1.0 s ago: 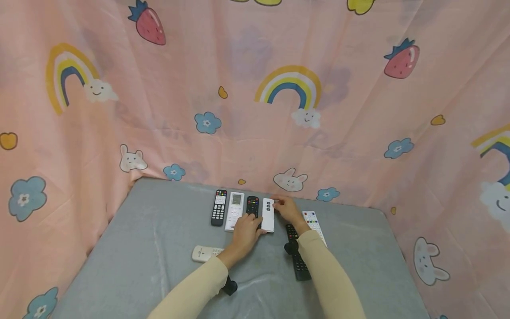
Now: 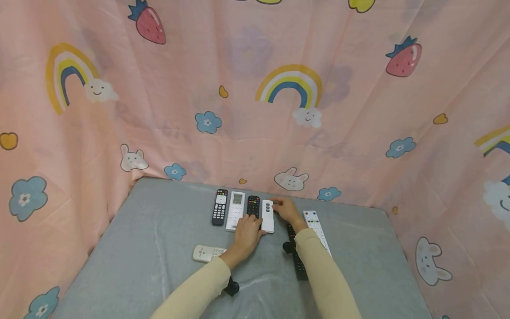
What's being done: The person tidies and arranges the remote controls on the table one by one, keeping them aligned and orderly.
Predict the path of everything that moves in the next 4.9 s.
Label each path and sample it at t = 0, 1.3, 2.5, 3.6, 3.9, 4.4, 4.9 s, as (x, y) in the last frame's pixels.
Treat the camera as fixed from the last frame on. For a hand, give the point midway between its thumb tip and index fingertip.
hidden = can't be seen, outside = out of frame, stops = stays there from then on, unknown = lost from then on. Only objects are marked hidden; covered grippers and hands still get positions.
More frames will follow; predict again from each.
long black remote: (296, 253) (296, 253) (296, 253) (299, 251) (300, 251) (299, 242) (289, 233)
left hand: (271, 225) (245, 236) (298, 227) (297, 228) (298, 228) (299, 219) (290, 211)
right hand: (279, 202) (284, 214) (319, 259) (314, 270) (313, 272) (311, 265) (302, 252)

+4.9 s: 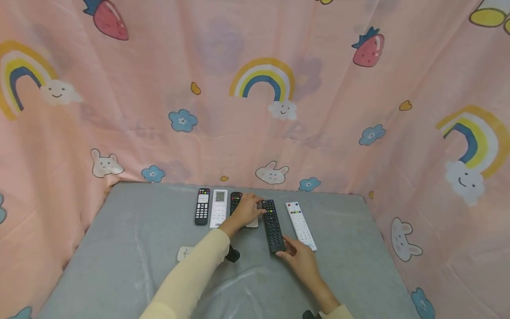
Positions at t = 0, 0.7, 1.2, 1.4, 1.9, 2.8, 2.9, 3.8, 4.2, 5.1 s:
long black remote: (273, 226) (268, 216) stops
left hand: (272, 204) (270, 195) (269, 196) (270, 198) (269, 198) (269, 200) (269, 200) (273, 196) (290, 206) (295, 205)
right hand: (286, 243) (280, 233) (279, 232) (279, 233) (278, 232) (277, 232) (277, 232) (285, 230) (305, 235) (320, 242)

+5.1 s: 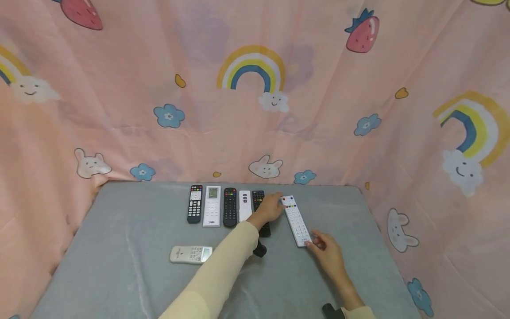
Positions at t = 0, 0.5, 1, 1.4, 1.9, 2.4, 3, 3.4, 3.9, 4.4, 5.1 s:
long white remote with colored buttons: (296, 221) (297, 221) (297, 221) (297, 221) (296, 213) (281, 210) (279, 213) stops
left hand: (290, 199) (292, 199) (291, 200) (292, 199) (291, 189) (279, 188) (278, 193) stops
right hand: (316, 237) (313, 238) (313, 239) (313, 240) (309, 233) (295, 230) (291, 231) stops

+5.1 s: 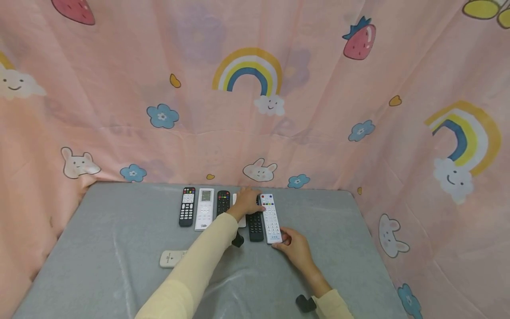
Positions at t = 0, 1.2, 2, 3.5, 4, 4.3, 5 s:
beige remote with display: (175, 259) (175, 259) (175, 259) (178, 264) (188, 258) (196, 257) (218, 259)
left hand: (271, 200) (231, 220) (182, 247) (177, 255) (186, 255) (194, 255) (216, 262)
right hand: (284, 236) (253, 241) (227, 247) (208, 256) (219, 246) (228, 240) (249, 236)

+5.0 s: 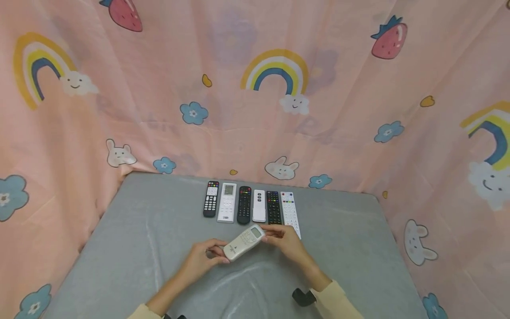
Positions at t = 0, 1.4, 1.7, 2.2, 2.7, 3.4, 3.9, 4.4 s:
beige remote with display: (244, 242) (306, 219) (309, 214) (310, 211) (308, 211) stops
left hand: (237, 252) (306, 227) (312, 222) (316, 221) (314, 219) (311, 221) stops
right hand: (268, 231) (323, 204) (323, 197) (322, 196) (319, 196) stops

